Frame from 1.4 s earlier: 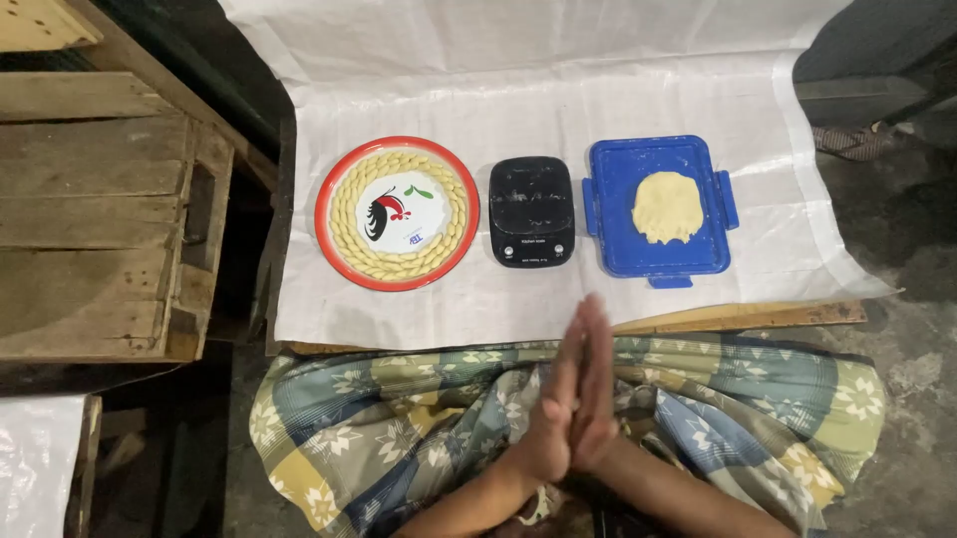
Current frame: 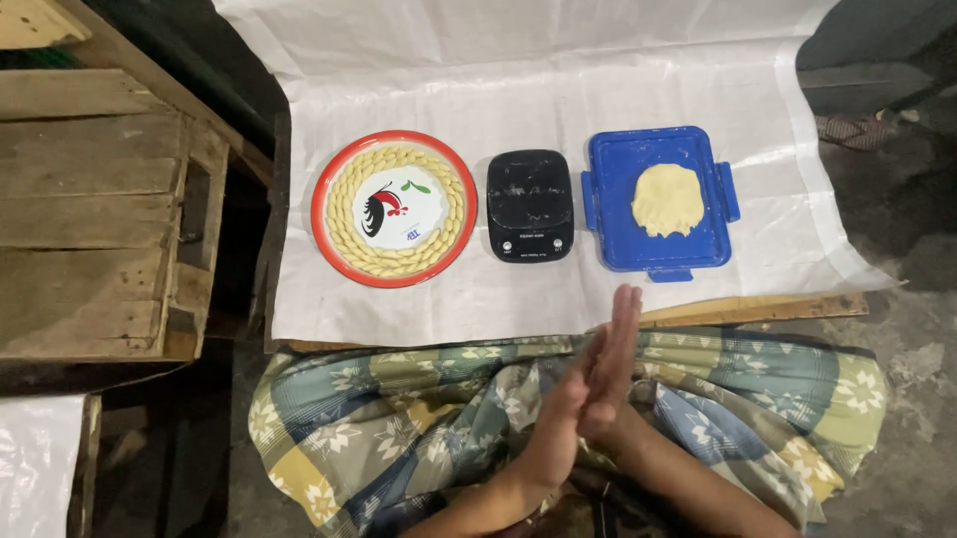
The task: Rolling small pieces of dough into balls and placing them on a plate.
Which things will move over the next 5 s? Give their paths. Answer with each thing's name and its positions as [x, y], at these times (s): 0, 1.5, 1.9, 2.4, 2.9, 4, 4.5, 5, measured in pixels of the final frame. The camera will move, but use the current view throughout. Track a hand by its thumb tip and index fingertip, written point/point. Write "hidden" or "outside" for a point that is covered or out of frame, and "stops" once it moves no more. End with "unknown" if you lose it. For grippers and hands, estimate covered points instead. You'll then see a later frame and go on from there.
left hand: [570, 381]/[604, 327] [519, 390]/[542, 294] [575, 393]/[575, 304] [542, 382]/[560, 295] [557, 385]/[571, 309] [484, 309]/[554, 290] [486, 318]/[553, 297] [499, 334]/[526, 332]
right hand: [608, 428]/[627, 328] [670, 455]/[625, 340] [686, 399]/[643, 308] [663, 374]/[628, 305] [644, 347]/[618, 294] [531, 433]/[531, 348] [528, 445]/[528, 355] [578, 319]/[602, 262]

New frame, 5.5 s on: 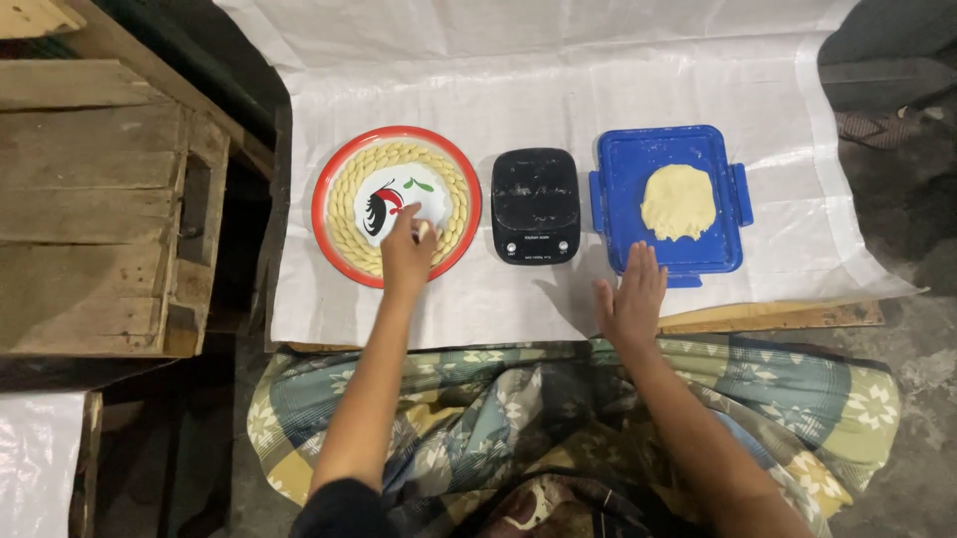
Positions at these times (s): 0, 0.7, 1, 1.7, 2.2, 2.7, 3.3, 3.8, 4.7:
small dough piece: [423, 230] [438, 227] [443, 225] hidden hidden hidden hidden hidden hidden
left hand: [433, 235]/[420, 207] [436, 223]/[439, 224] [438, 232]/[443, 226] [543, 391]/[551, 377] [541, 365]/[544, 349] [608, 398]/[604, 366] [639, 356]/[640, 345] [646, 342]/[638, 337] [657, 268]/[659, 216]
right hand: [595, 281]/[632, 245] [597, 280]/[622, 252] [597, 280]/[623, 253] [592, 281]/[612, 261] [597, 282]/[607, 264] [696, 248]/[720, 231] [694, 247]/[717, 232] [646, 243]/[671, 221] [668, 234]/[671, 222]

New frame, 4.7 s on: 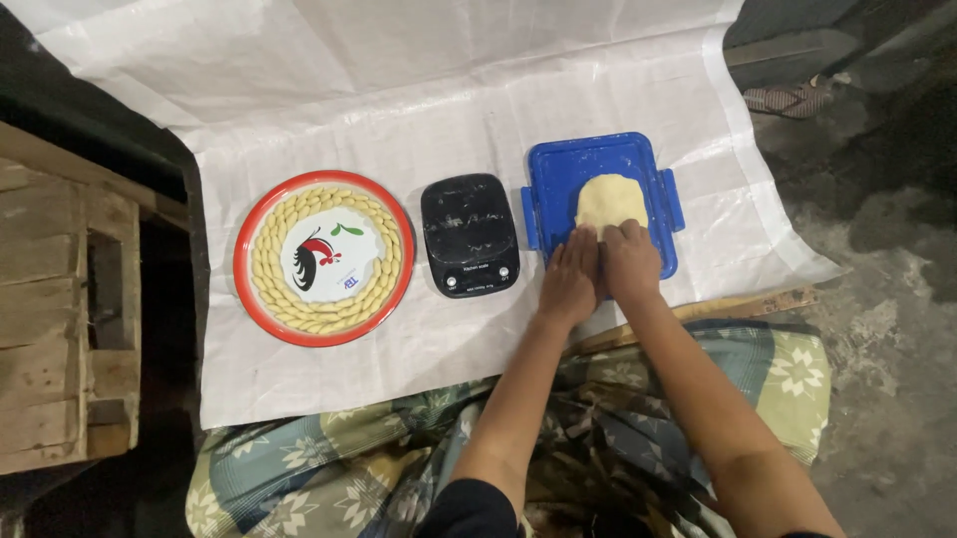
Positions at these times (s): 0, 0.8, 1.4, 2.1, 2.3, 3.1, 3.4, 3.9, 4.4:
small dough piece: hidden hidden hidden [625, 242] [588, 249] [472, 226] stops
left hand: [601, 281]/[593, 230] [583, 284]/[600, 224] [594, 286]/[600, 225] [586, 304]/[599, 237] [583, 387]/[588, 331] [508, 432]/[494, 413] [509, 431]/[511, 393] [505, 429]/[506, 394] [503, 426]/[506, 392]
right hand: [607, 244]/[608, 233] [611, 244]/[609, 240] [609, 256]/[609, 238] [623, 246]/[626, 241] [591, 248]/[587, 249] [511, 232]/[519, 224] [608, 255]/[619, 243] [607, 247]/[625, 236] [617, 241]/[625, 245]

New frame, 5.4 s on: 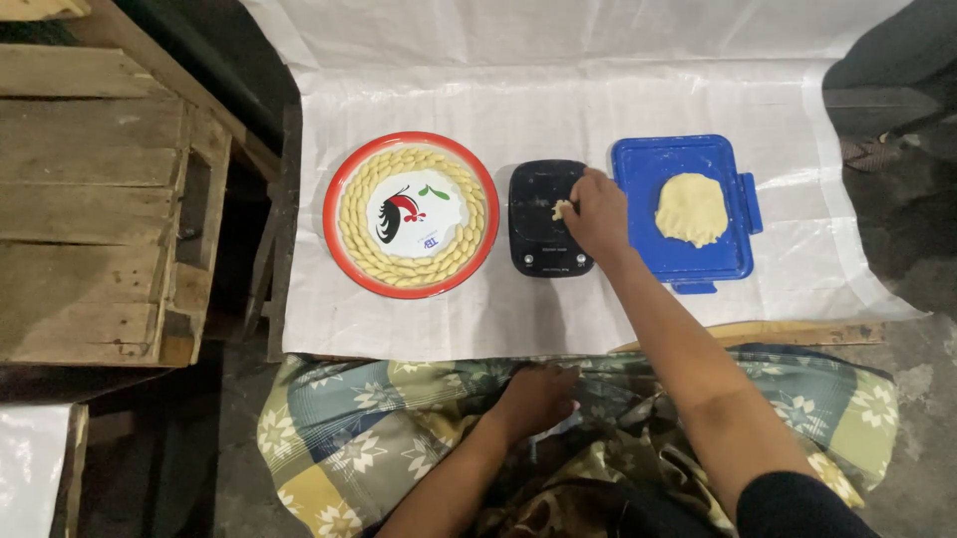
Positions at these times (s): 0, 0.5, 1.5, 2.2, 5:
left hand: [566, 400]/[581, 370] [576, 408]/[581, 378] [515, 305]/[554, 298] [596, 435]/[633, 342] [652, 450]/[637, 364]
right hand: [568, 199]/[577, 204] [681, 262]/[672, 256] [531, 384]/[519, 328] outside/[673, 393] outside/[696, 433]

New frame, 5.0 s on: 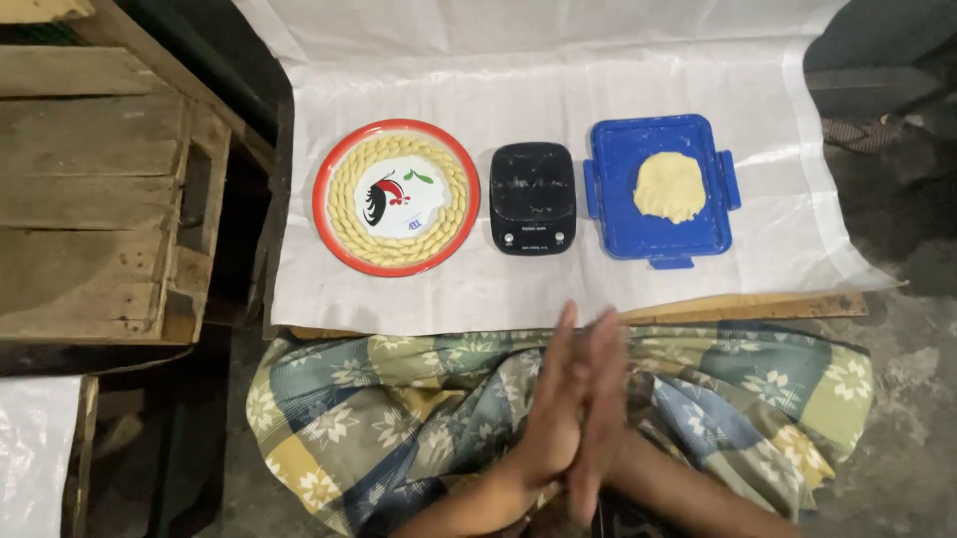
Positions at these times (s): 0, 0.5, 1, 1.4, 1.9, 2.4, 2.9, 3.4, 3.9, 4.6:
left hand: [591, 388]/[581, 311] [576, 476]/[609, 355] [543, 450]/[568, 316] [560, 472]/[593, 345] [614, 436]/[580, 316] [537, 404]/[559, 301] [461, 305]/[548, 268] [492, 381]/[526, 280] [487, 363]/[524, 303] [486, 323]/[527, 314]
right hand: [592, 500]/[615, 360] [638, 324]/[622, 358] [676, 373]/[601, 383] [738, 378]/[633, 346] [721, 436]/[606, 348] [663, 482]/[600, 347] [590, 411]/[609, 292] [560, 460]/[542, 345] [601, 429]/[583, 326] [556, 367]/[568, 298]

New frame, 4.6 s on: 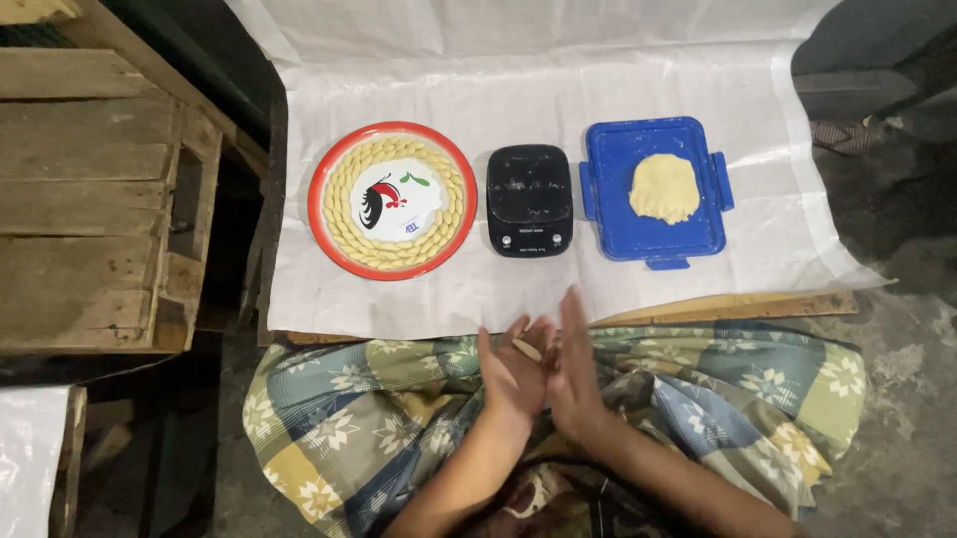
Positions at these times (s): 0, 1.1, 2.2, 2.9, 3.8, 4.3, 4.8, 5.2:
left hand: [483, 326]/[524, 316] [448, 201]/[438, 202] [455, 214]/[442, 201] [544, 319]/[542, 279] [308, 357]/[269, 368] [631, 327]/[632, 297] [647, 219]/[678, 187] [648, 209]/[679, 180]
right hand: [556, 369]/[566, 300] [575, 271]/[605, 243] [578, 272]/[603, 244] [581, 274]/[603, 245] [584, 271]/[608, 246] [668, 224]/[684, 204] [677, 211]/[678, 211] [674, 225]/[673, 219]

